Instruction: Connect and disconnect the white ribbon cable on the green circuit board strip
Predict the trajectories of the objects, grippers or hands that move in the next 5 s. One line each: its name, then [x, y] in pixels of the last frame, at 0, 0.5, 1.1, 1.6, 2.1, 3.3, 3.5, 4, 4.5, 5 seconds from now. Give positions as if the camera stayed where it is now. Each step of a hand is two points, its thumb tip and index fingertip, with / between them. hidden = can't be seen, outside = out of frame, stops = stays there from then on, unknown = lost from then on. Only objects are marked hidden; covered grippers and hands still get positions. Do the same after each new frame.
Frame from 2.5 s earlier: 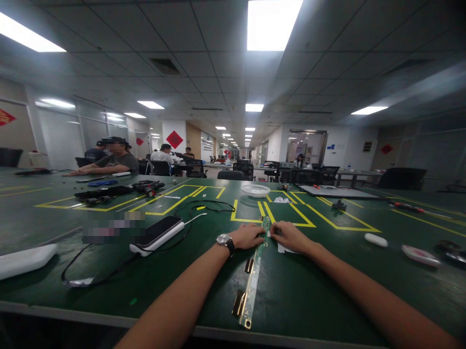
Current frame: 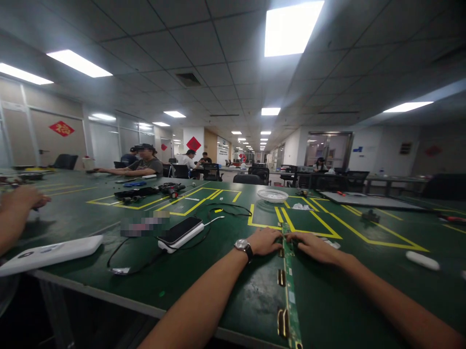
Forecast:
green circuit board strip: [289, 274] [291, 277] [290, 277] [289, 277] [286, 276] [297, 236] [299, 235] [300, 233] [300, 232] [291, 235]
white ribbon cable: [331, 243] [341, 262] [325, 264] [318, 261] [316, 261] [335, 260] stops
left hand: [282, 246]/[284, 239] [284, 248]/[286, 243] [284, 249]/[289, 244] [283, 248]/[289, 245] [281, 248]/[290, 246] [276, 238]/[280, 233] [276, 238]/[281, 234] [277, 241]/[281, 236] [277, 241]/[282, 236] [278, 237]/[282, 233]
right hand: [300, 245]/[286, 241] [317, 241]/[315, 240] [298, 245]/[294, 245] [296, 245]/[294, 242] [296, 245]/[293, 243] [321, 237]/[319, 237] [320, 237]/[313, 233] [318, 234]/[315, 234] [317, 236]/[314, 234] [307, 240]/[299, 236]

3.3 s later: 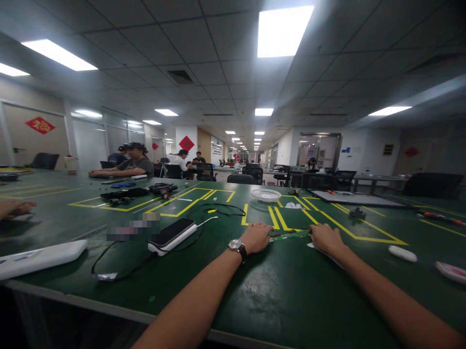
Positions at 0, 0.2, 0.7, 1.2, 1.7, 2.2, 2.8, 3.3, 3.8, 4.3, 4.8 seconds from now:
green circuit board strip: [290, 234] [291, 233] [293, 231] [292, 230] [284, 234] [286, 280] [286, 279] [286, 279] [282, 279] [282, 277] [297, 232]
white ribbon cable: [325, 254] [325, 254] [325, 254] [325, 254] [325, 254] [325, 254] [321, 262] [318, 263] [318, 261] [327, 256] [327, 256]
left hand: [270, 237]/[274, 232] [269, 237]/[274, 232] [270, 240]/[274, 235] [270, 239]/[275, 234] [271, 235]/[275, 231] [279, 249]/[280, 238] [281, 251]/[279, 242] [280, 251]/[279, 242] [279, 251]/[281, 243] [276, 239]/[280, 236] [281, 240]/[281, 238]
right hand: [312, 234]/[310, 234] [311, 235]/[305, 231] [310, 232]/[306, 231] [309, 234]/[306, 231] [299, 238]/[291, 234] [301, 233]/[297, 232] [294, 245]/[293, 245] [291, 246]/[289, 245] [291, 246]/[292, 247] [296, 245]/[280, 242] [314, 233]/[311, 234]

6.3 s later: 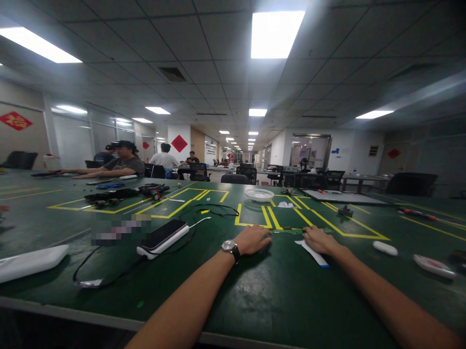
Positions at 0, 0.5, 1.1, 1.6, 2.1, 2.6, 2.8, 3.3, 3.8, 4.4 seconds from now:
green circuit board strip: [288, 230] [267, 266] [270, 274] [272, 274] [272, 275] [270, 275] [271, 275] [265, 267] [284, 228] [284, 229]
white ribbon cable: [313, 253] [313, 253] [317, 257] [308, 262] [306, 261] [300, 258] [298, 257] [301, 251] stops
right hand: [305, 233]/[301, 230] [286, 243]/[273, 238] [295, 239]/[294, 238] [283, 245]/[281, 241] [283, 244]/[281, 240] [282, 242]/[285, 245] [283, 243]/[286, 245] [289, 240]/[275, 239] [299, 231]/[300, 235] [293, 233]/[298, 234]

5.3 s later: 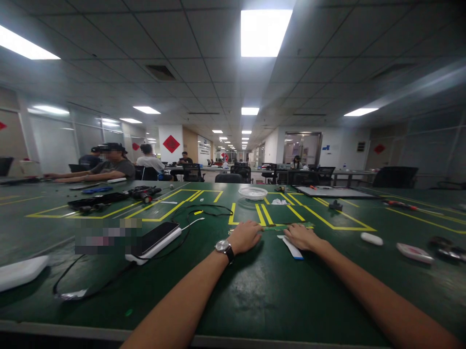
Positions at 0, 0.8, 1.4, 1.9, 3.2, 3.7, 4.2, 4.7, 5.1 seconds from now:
green circuit board strip: [274, 228] [260, 271] [261, 272] [261, 272] [259, 271] [253, 251] [269, 231] stops
right hand: [284, 231]/[288, 233] [284, 229]/[289, 230] [275, 240]/[269, 239] [273, 240]/[269, 238] [277, 238]/[265, 239] [278, 233]/[272, 233] [280, 230]/[281, 229] [285, 234]/[286, 233] [284, 233]/[285, 232]

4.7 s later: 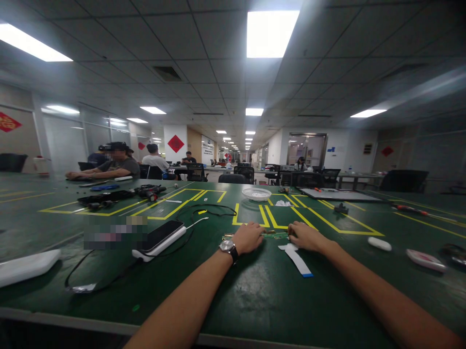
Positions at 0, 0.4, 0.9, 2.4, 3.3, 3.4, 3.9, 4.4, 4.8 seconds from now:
green circuit board strip: [272, 233] [272, 233] [272, 232] [272, 232] [261, 253] [261, 253] [264, 261] [266, 264] [265, 264]
left hand: [264, 237]/[266, 234] [264, 240]/[267, 238] [266, 243]/[266, 239] [268, 243]/[266, 241] [264, 242]/[269, 235] [264, 242]/[271, 233] [267, 244]/[271, 242] stops
right hand: [290, 236]/[290, 235] [288, 235]/[289, 234] [288, 232]/[289, 231] [284, 232]/[285, 233] [282, 239]/[289, 239] [283, 239]/[288, 239] [285, 238]/[288, 237] [281, 238]/[281, 237] [281, 237]/[280, 238]

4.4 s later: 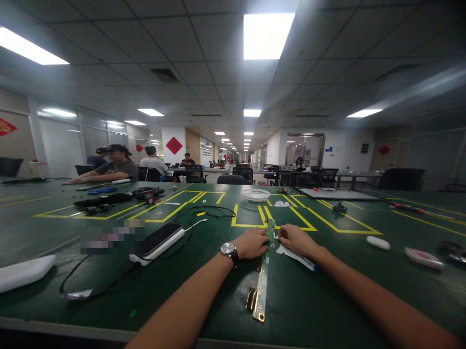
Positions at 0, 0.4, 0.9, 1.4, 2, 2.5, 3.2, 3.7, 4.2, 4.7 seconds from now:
green circuit board strip: [265, 266] [265, 266] [263, 264] [263, 265] [264, 265] [265, 266] [283, 226] [286, 228] [286, 228] [279, 227]
white ribbon cable: [296, 257] [296, 255] [290, 251] [291, 249] [291, 250] [295, 247] stops
left hand: [268, 248]/[271, 245] [268, 248]/[271, 245] [266, 248]/[271, 242] [267, 247]/[272, 243] [267, 248]/[272, 244] [266, 240]/[270, 237] [264, 237]/[269, 234] [264, 239]/[268, 235] [263, 239]/[267, 236] [258, 231]/[262, 228]
right hand: [280, 238]/[280, 238] [280, 238]/[279, 239] [279, 237]/[281, 238] [278, 237]/[282, 238] [277, 237]/[280, 238] [282, 234]/[274, 233] [295, 228]/[299, 229] [290, 230]/[295, 231] [290, 234]/[294, 231] [285, 231]/[284, 232]

